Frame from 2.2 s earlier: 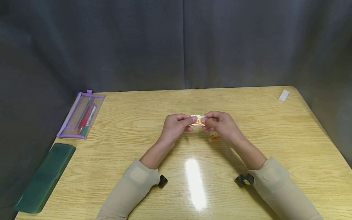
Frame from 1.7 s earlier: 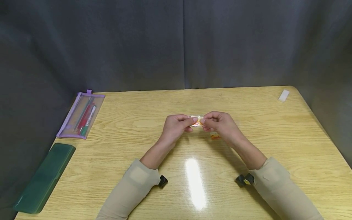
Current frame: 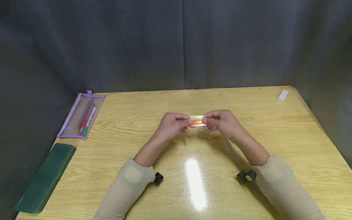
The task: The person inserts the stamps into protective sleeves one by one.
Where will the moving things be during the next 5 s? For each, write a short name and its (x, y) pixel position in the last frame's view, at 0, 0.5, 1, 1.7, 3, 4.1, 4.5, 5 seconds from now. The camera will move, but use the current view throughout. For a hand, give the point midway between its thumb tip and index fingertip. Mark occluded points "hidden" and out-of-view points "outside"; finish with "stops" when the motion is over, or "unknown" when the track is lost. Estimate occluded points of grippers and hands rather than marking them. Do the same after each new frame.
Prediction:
yellow-orange postage stamp: (197, 120) (197, 119) (195, 117) (193, 118) (194, 113) (186, 119) stops
clear plastic stamp sleeve: (197, 121) (197, 119) (195, 118) (193, 118) (194, 113) (186, 119) stops
left hand: (193, 121) (191, 119) (189, 117) (189, 115) (190, 115) (183, 117) (183, 118) (183, 112)
right hand: (201, 120) (202, 118) (202, 117) (200, 114) (198, 112) (191, 119) (192, 119) (200, 114)

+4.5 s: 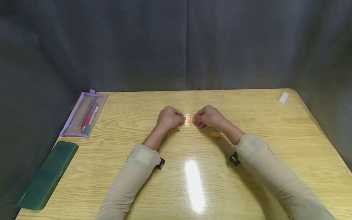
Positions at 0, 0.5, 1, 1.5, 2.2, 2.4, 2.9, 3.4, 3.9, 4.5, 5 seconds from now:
yellow-orange postage stamp: (217, 136) (217, 136) (217, 136) (217, 136) (217, 136) (217, 136) (216, 136) (217, 132) (217, 119) (214, 113) (212, 114)
clear plastic stamp sleeve: hidden hidden (214, 123) (214, 123) (214, 123) (214, 123) (215, 123) (211, 121) (198, 114) (192, 112) (192, 114)
left hand: (185, 118) (184, 112) (192, 112) (199, 115) (209, 120) (210, 121) (212, 123) (205, 122) (195, 114) (192, 112) (190, 114)
right hand: (194, 119) (202, 115) (218, 115) (223, 127) (218, 131) (217, 133) (218, 135) (219, 131) (218, 119) (214, 114) (212, 116)

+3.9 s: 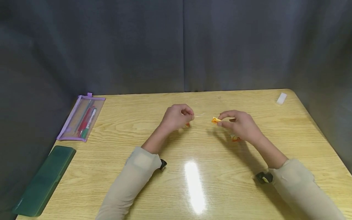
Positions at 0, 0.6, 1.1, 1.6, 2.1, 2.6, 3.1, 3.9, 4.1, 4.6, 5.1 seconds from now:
yellow-orange postage stamp: (216, 120) (213, 114) (211, 115) (207, 116) (206, 116) (207, 115) (207, 114) (206, 114) (206, 113) (207, 114) (206, 117)
clear plastic stamp sleeve: (196, 116) (191, 114) (191, 117) (190, 118) (188, 117) (189, 117) (192, 116) (192, 116) (192, 116) stops
right hand: (217, 121) (212, 116) (211, 118) (208, 115) (208, 115) (208, 115) (209, 114) (208, 113) (209, 113) (209, 114) (208, 116)

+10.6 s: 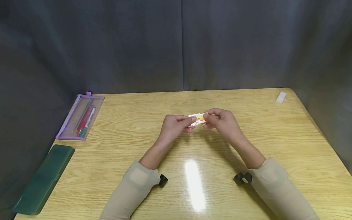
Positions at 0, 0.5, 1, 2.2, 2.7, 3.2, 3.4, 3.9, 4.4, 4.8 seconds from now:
yellow-orange postage stamp: (201, 119) (199, 118) (199, 119) (195, 122) (195, 124) (196, 124) (196, 124) (198, 122) (199, 123) (201, 117)
right hand: (202, 115) (204, 115) (203, 117) (200, 120) (198, 123) (198, 123) (199, 123) (204, 121) (203, 119) (205, 116)

